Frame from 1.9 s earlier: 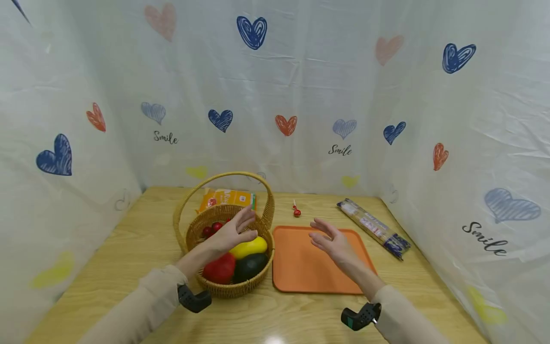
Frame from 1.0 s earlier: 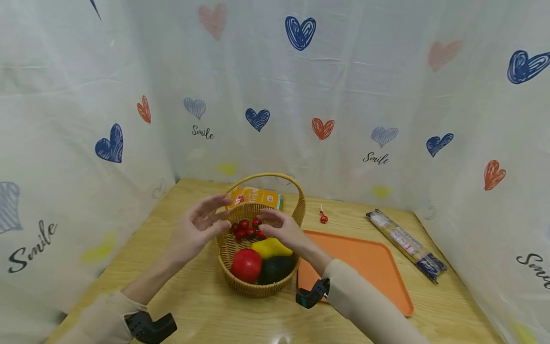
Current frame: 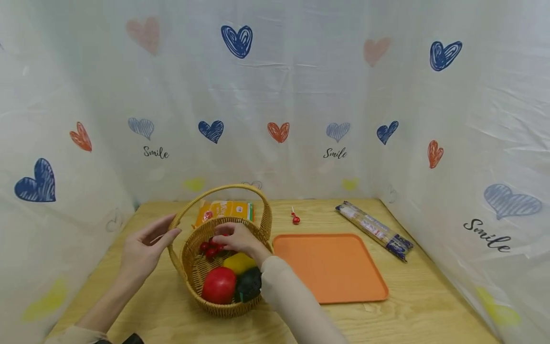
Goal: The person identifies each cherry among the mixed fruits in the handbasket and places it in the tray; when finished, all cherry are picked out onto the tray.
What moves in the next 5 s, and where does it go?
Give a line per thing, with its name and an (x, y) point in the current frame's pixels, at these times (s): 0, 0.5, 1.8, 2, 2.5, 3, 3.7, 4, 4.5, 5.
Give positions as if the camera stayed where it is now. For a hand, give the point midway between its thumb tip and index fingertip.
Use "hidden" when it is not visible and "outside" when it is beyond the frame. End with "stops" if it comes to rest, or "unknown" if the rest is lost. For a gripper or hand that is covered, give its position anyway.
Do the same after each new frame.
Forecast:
dark red cherry: hidden hidden hidden hidden hidden (203, 247) (252, 235) (288, 220) (297, 227) (293, 242)
right hand: (209, 237) (205, 240) (203, 244) (196, 250) (190, 255) (197, 246) (249, 232) (286, 219) (296, 226) (291, 242)

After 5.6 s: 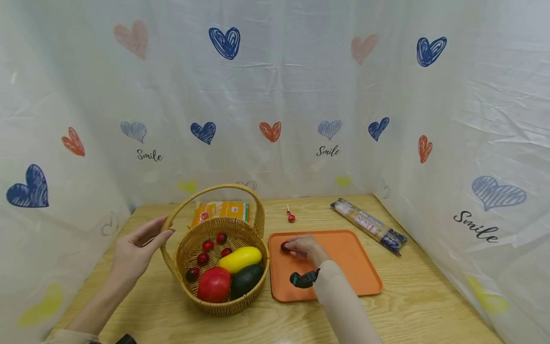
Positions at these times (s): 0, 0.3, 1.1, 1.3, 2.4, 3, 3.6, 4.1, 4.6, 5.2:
red cherry: (208, 246) (208, 246) (208, 246) (208, 246) (208, 246) (208, 246) (208, 246) (200, 250) (192, 254) (201, 246)
right hand: (283, 246) (286, 242) (288, 221) (279, 223) (198, 239) (198, 225) (197, 234) (190, 252) (185, 255) (195, 247)

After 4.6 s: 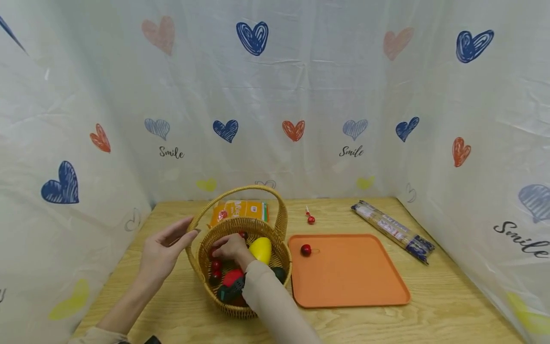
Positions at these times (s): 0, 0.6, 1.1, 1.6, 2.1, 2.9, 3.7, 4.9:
red cherry: (213, 253) (223, 246) (233, 242) (250, 241) (273, 241) (337, 236) (339, 241) (340, 253)
right hand: (206, 254) (216, 247) (228, 241) (246, 240) (269, 238) (335, 233) (337, 239) (336, 253)

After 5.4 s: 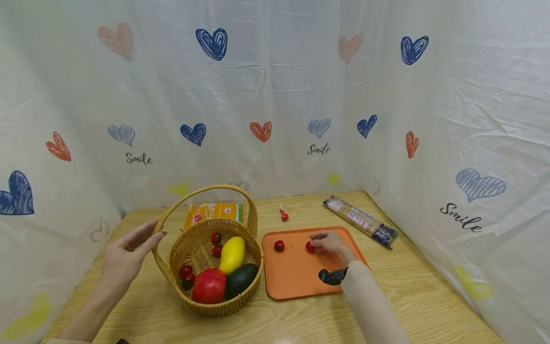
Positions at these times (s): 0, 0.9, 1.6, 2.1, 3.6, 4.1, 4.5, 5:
right hand: (310, 243) (305, 226) (271, 228) (244, 235) (183, 248) (178, 265) (179, 277) (178, 281)

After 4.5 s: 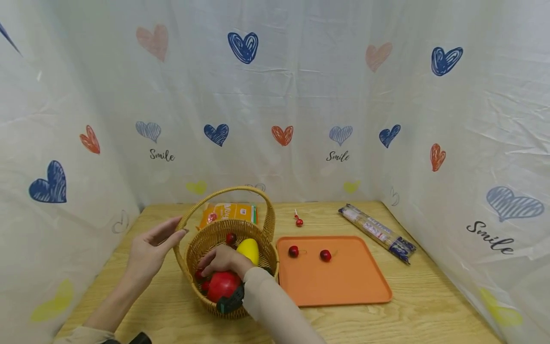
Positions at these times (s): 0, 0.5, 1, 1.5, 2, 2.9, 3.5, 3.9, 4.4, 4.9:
red cherry: (200, 273) (199, 276) (205, 262) (223, 247) (247, 242) (324, 236) (348, 238) (351, 245) (349, 251) (348, 252)
right hand: (195, 275) (194, 278) (200, 266) (218, 248) (243, 241) (321, 236) (345, 238) (348, 245) (346, 253) (346, 253)

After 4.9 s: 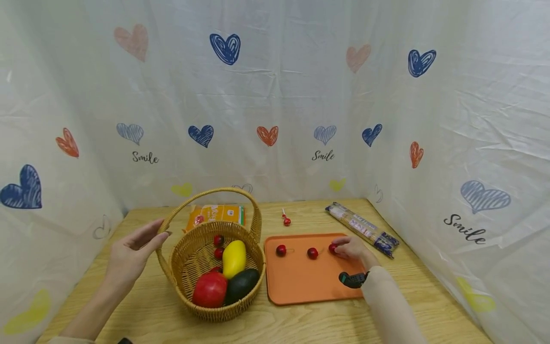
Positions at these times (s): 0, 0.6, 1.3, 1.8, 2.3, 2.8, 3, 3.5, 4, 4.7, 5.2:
right hand: (332, 250) (330, 236) (285, 232) (246, 241) (212, 244) (210, 241) (206, 245) (202, 254) (199, 268) (197, 272) (207, 255)

